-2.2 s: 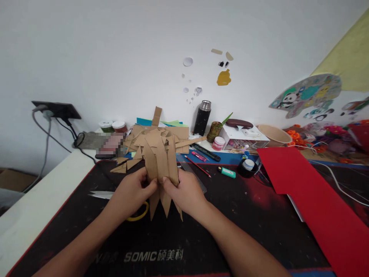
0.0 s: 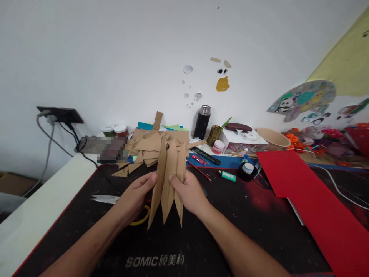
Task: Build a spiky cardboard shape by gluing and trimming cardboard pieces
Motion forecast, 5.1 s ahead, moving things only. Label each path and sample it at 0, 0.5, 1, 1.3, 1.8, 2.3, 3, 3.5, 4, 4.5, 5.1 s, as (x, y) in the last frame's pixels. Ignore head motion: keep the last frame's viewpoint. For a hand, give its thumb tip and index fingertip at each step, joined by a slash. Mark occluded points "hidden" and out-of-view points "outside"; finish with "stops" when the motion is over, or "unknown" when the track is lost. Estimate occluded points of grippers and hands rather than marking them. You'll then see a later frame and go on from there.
spiky brown cardboard shape: (168, 181) (170, 180) (164, 179) (154, 184) (157, 189) (158, 192) (158, 190) (164, 165) (153, 168) (150, 178) (151, 183)
left hand: (163, 175)/(167, 178) (166, 176)/(170, 177) (168, 181)/(167, 179) (159, 177)/(159, 178) (168, 184)/(171, 191) (164, 187)/(172, 191) (157, 175)/(167, 186) (133, 184)/(159, 167) (139, 168)/(148, 154) (134, 165)/(149, 161) (147, 172)/(156, 163)
right hand: (168, 176)/(163, 172) (169, 177)/(163, 174) (164, 179)/(159, 177) (170, 171)/(167, 182) (165, 182)/(164, 184) (171, 188)/(160, 180) (174, 178)/(161, 175) (183, 166)/(184, 179) (164, 180)/(167, 188) (183, 157)/(173, 163) (159, 185)/(157, 183)

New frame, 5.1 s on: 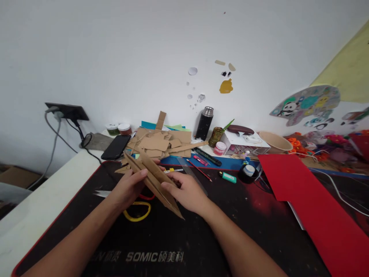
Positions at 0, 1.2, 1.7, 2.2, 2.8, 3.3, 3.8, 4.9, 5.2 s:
spiky brown cardboard shape: (153, 181) (159, 186) (162, 193) (160, 192) (158, 187) (156, 190) (155, 191) (151, 180) (152, 174)
left hand: (150, 169)/(158, 162) (157, 176)/(160, 174) (162, 181)/(165, 176) (158, 179)/(164, 171) (164, 178)/(162, 171) (165, 181)/(164, 179) (165, 181)/(165, 179) (158, 170)/(155, 167) (157, 167)/(153, 163)
right hand: (161, 182)/(158, 181) (166, 179)/(171, 191) (163, 180)/(172, 192) (165, 176)/(172, 191) (168, 172)/(175, 187) (169, 170)/(167, 182) (165, 176)/(166, 181) (160, 183)/(157, 174) (161, 180)/(163, 183)

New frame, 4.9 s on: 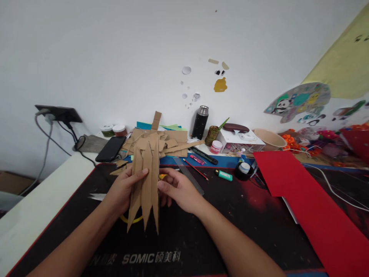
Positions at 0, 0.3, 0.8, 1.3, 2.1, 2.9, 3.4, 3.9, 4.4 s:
spiky brown cardboard shape: (146, 182) (147, 175) (152, 171) (121, 155) (102, 152) (79, 147) (115, 152) (130, 158) (128, 158)
scissors with red and yellow handles: (103, 197) (103, 197) (103, 197) (103, 197) (98, 210) (103, 204) (121, 182) (137, 184) (146, 190)
left hand: (152, 171)/(150, 168) (152, 168)/(148, 164) (158, 178)/(156, 176) (131, 160)/(130, 155) (116, 153)/(112, 150) (101, 147)/(98, 144) (124, 156)/(127, 152) (137, 163)/(139, 157) (136, 162)/(136, 158)
right hand: (155, 184)/(153, 175) (156, 181)/(159, 184) (164, 175)/(166, 182) (174, 163)/(173, 169) (131, 214)/(136, 195) (139, 207)/(138, 200) (140, 194)/(153, 185) (153, 182)/(155, 180) (160, 183)/(155, 186)

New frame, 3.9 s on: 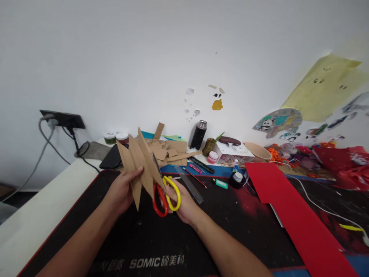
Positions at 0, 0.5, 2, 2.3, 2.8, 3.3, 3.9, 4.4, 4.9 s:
spiky brown cardboard shape: (139, 165) (138, 165) (140, 169) (145, 173) (149, 176) (150, 178) stops
scissors with red and yellow handles: (162, 185) (170, 190) (178, 186) (177, 187) stops
left hand: (146, 170)/(147, 164) (146, 169)/(145, 166) (146, 170)/(143, 168) (151, 175)/(147, 173) (154, 178)/(148, 175) (153, 179)/(148, 176) (155, 180)/(149, 178) stops
right hand: (163, 187)/(161, 186) (169, 188)/(162, 192) (174, 185)/(164, 181) (165, 191)/(162, 187) (163, 198)/(160, 192) (166, 199)/(163, 195) stops

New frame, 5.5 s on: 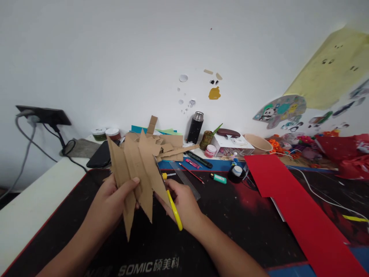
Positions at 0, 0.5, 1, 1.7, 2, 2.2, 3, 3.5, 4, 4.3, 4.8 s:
spiky brown cardboard shape: (137, 177) (136, 175) (137, 176) (139, 176) (139, 175) (139, 175) (137, 174) (83, 155) (86, 154) (100, 159) (136, 171)
scissors with red and yellow handles: (167, 190) (166, 189) (167, 190) (167, 190) (167, 189) (168, 189) (167, 190) (147, 208) (106, 220) (99, 230) (99, 230)
left hand: (144, 178)/(136, 176) (145, 178)/(138, 175) (144, 179)/(138, 176) (147, 179)/(140, 177) (145, 178)/(139, 176) (145, 179)/(140, 175) (142, 175)/(136, 172) (94, 158)/(89, 154) (97, 160)/(92, 157) (108, 162)/(102, 160) (142, 174)/(136, 170)
right hand: (155, 195)/(155, 191) (155, 196)/(156, 191) (155, 194)/(155, 192) (155, 194)/(155, 191) (155, 192)/(156, 193) (156, 193)/(156, 193) (149, 196)/(155, 196) (138, 221)/(142, 204) (104, 232)/(112, 214) (118, 215)/(117, 216) (167, 167)/(163, 177)

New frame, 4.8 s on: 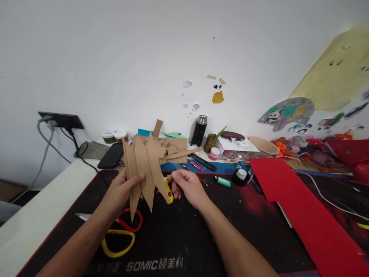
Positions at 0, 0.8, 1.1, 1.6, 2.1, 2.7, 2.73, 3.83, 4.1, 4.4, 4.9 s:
spiky brown cardboard shape: (144, 172) (136, 167) (132, 164) (132, 165) (148, 173) (160, 182) (160, 182) (161, 188) stops
left hand: (149, 176)/(144, 172) (144, 171)/(137, 167) (140, 168)/(133, 165) (139, 168)/(134, 165) (152, 176)/(148, 173) (156, 174)/(157, 177) (154, 172)/(155, 177) (161, 182)/(163, 180) (160, 180)/(162, 177) (161, 181)/(162, 178) (162, 182)/(164, 178)
right hand: (173, 169)/(169, 179) (163, 181)/(163, 196) (160, 187)/(164, 197) (175, 169)/(180, 186) (168, 175)/(169, 182) (169, 175)/(175, 183) (169, 175)/(175, 183) (168, 182)/(177, 187) (169, 180)/(174, 186) (169, 182)/(176, 187) (169, 183)/(175, 186)

